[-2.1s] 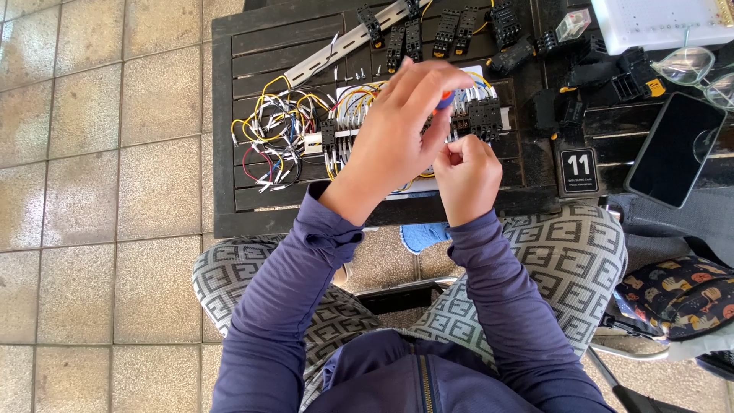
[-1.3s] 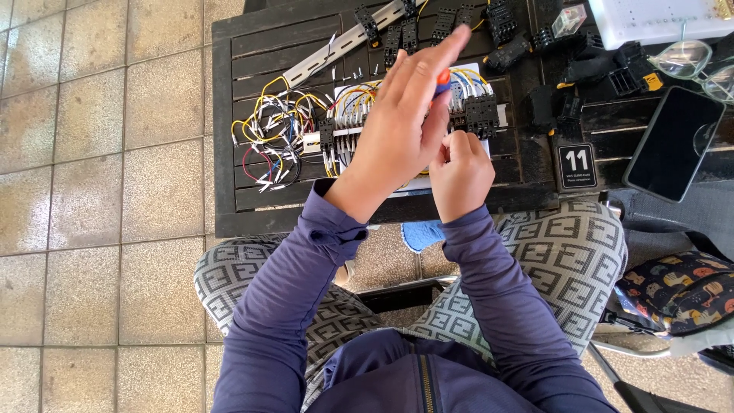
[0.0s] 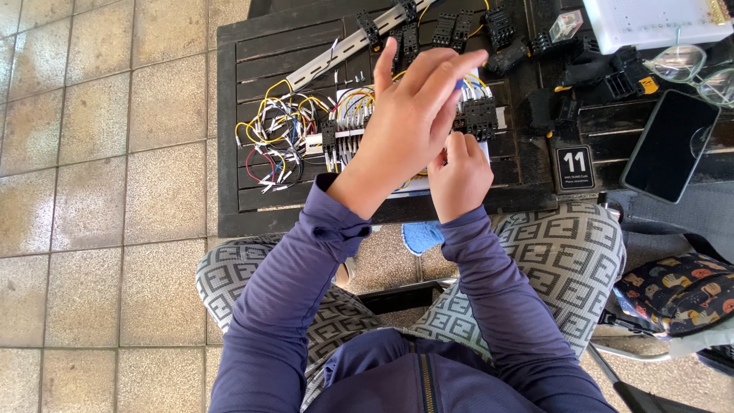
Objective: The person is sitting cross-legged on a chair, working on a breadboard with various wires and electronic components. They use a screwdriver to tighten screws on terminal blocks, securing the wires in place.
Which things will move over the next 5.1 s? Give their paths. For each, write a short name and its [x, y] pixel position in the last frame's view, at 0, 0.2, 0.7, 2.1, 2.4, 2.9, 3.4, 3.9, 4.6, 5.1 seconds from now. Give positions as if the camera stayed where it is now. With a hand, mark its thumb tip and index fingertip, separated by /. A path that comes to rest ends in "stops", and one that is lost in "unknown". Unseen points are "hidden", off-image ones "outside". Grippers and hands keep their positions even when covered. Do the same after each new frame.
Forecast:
orange and blue screwdriver: [458, 86] [454, 89] [456, 82] [220, 126] [196, 128] [196, 129] [205, 127] [241, 136] [279, 139] [298, 143]
black jumper wire with white ferrules: hidden hidden hidden hidden hidden hidden [368, 112] [421, 160] stops
left hand: [448, 87]/[478, 60] [437, 98]/[475, 51] [451, 89]/[479, 55] [176, 148]/[180, 138] [154, 152]/[164, 139] [155, 155]/[162, 142] [164, 150]/[172, 138] [196, 152]/[199, 141] [232, 150]/[229, 140] [252, 149]/[245, 139]
right hand: [451, 149]/[451, 159] [446, 150]/[449, 153] [391, 219]/[413, 168] [380, 206]/[402, 163] [321, 182]/[316, 174] [274, 170]/[278, 171] [354, 113]/[362, 109] [419, 154]/[417, 158] stops

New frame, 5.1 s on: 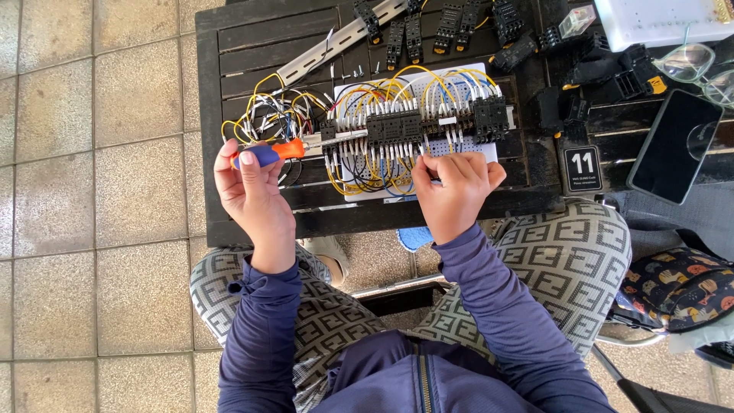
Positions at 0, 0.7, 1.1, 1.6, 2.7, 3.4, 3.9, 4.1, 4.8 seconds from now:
orange and blue screwdriver: [294, 149] [328, 150] [390, 125] [407, 119] [432, 99] [424, 101] [423, 104] stops
black jumper wire with white ferrules: [428, 168] [428, 168] [429, 168] [430, 168] [430, 169] [444, 169] [459, 157] [460, 159] [453, 164]
left hand: [244, 158]/[234, 146] [283, 151]/[258, 136] [379, 122]/[353, 89] [409, 114]/[387, 77] [438, 95]/[455, 66] [433, 96]/[445, 62] stops
right hand: [425, 157]/[423, 163] [422, 151]/[420, 157] [421, 151]/[422, 157] [420, 153]/[422, 158] [419, 153]/[424, 161] [454, 164]/[450, 164] [444, 148]/[453, 138] [446, 146]/[455, 135] [445, 153]/[446, 161]

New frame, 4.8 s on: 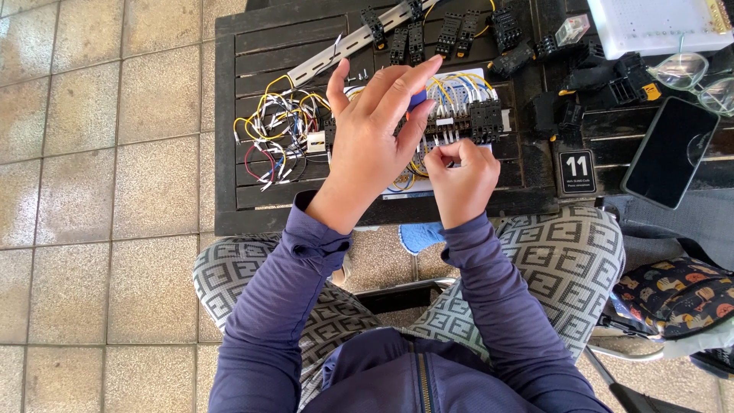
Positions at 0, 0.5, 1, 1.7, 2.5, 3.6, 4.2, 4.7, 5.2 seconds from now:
orange and blue screwdriver: [417, 101] [424, 104] [423, 103] [428, 103] [433, 108] [429, 100] [431, 101] [430, 97] [439, 96]
left hand: [427, 96]/[435, 64] [430, 97]/[444, 65] [431, 97]/[442, 65] [428, 102]/[446, 67] [432, 105]/[454, 77] [438, 100]/[442, 65] [441, 101]/[446, 66] [436, 98]/[443, 61] [458, 88]/[449, 70]

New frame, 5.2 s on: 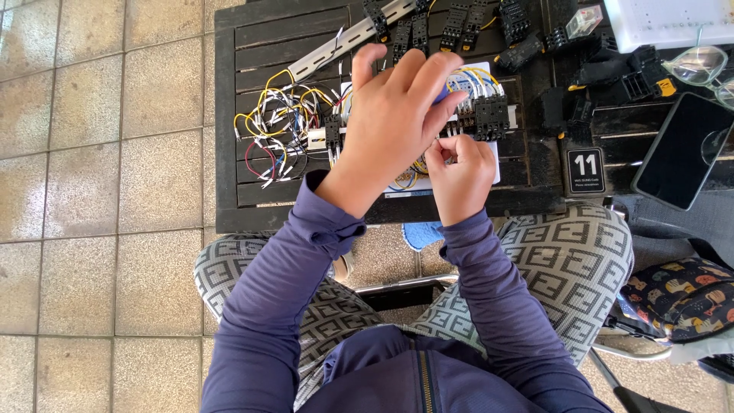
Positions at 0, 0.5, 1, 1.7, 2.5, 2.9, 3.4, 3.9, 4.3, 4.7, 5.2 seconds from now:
orange and blue screwdriver: [442, 94] [445, 89] [446, 87] [441, 92] [402, 106] [410, 107] [421, 110] [190, 76] [153, 133] [179, 119] [189, 133]
left hand: [462, 87]/[452, 68] [431, 100]/[462, 44] [460, 84]/[467, 47] [448, 98]/[453, 52] [412, 111]/[411, 71] [417, 110]/[420, 68] [435, 103]/[448, 47] [134, 99]/[131, 91] [133, 158]/[146, 146] [149, 142]/[162, 131] [162, 154]/[174, 147]
right hand: [445, 147]/[442, 156] [449, 147]/[444, 158] [444, 144]/[441, 153] [410, 171]/[417, 166] [416, 174]/[416, 163] [417, 172]/[417, 163] [418, 174]/[418, 165] [409, 175]/[407, 163] [312, 188]/[305, 184] [279, 175]/[285, 178] [409, 140]/[408, 147]

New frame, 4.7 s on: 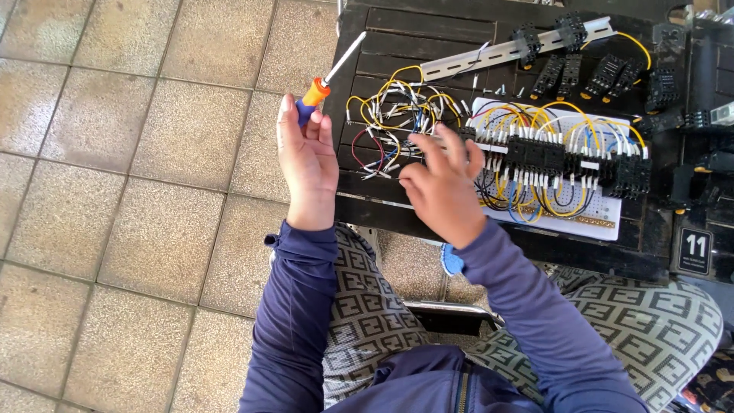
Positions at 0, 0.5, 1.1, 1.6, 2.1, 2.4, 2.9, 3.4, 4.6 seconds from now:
orange and blue screwdriver: [319, 89] [323, 107] [355, 121] [349, 121] [382, 134] [523, 168] [612, 145] [629, 145] hidden
black jumper wire with white ferrules: hidden [590, 184] [579, 210] [568, 212] [561, 210] [552, 212] [564, 214] [564, 212] [573, 202]
left hand: [284, 105]/[293, 96] [293, 121]/[301, 116] [328, 130]/[332, 124] [325, 132]/[326, 123] [349, 131]/[338, 115] [509, 155]/[493, 112] [611, 139]/[612, 96] [629, 145]/[638, 106] [658, 146]/[713, 133]
right hand: [403, 177]/[409, 181] [597, 187]/[597, 195] [582, 206]/[583, 209] [575, 204]/[572, 208] [568, 198]/[567, 203] [560, 200]/[561, 205] [568, 202]/[568, 210] [569, 202]/[570, 209] [577, 204]/[574, 206]

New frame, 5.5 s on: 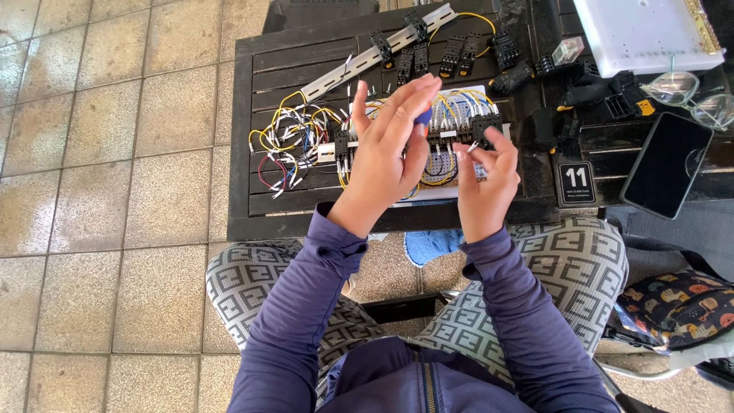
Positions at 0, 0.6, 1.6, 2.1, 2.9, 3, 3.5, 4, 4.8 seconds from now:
orange and blue screwdriver: [422, 118] [420, 122] [426, 120] [432, 107] [451, 115] [453, 116] [452, 110] [443, 117] [453, 103]
left hand: [416, 125]/[438, 89] [430, 119]/[440, 93] [431, 124]/[441, 90] [445, 116]/[436, 75] [455, 118]/[475, 85] [469, 117]/[473, 81] [466, 108]/[470, 76] [449, 120]/[456, 91] [443, 109]/[468, 64]
right hand: [463, 151]/[488, 133] [450, 156]/[452, 156] [451, 160]/[448, 161] [450, 155]/[457, 143] [450, 156]/[459, 143] [453, 156]/[458, 143] [447, 156]/[457, 144] [448, 154]/[448, 137] [449, 157]/[455, 139]

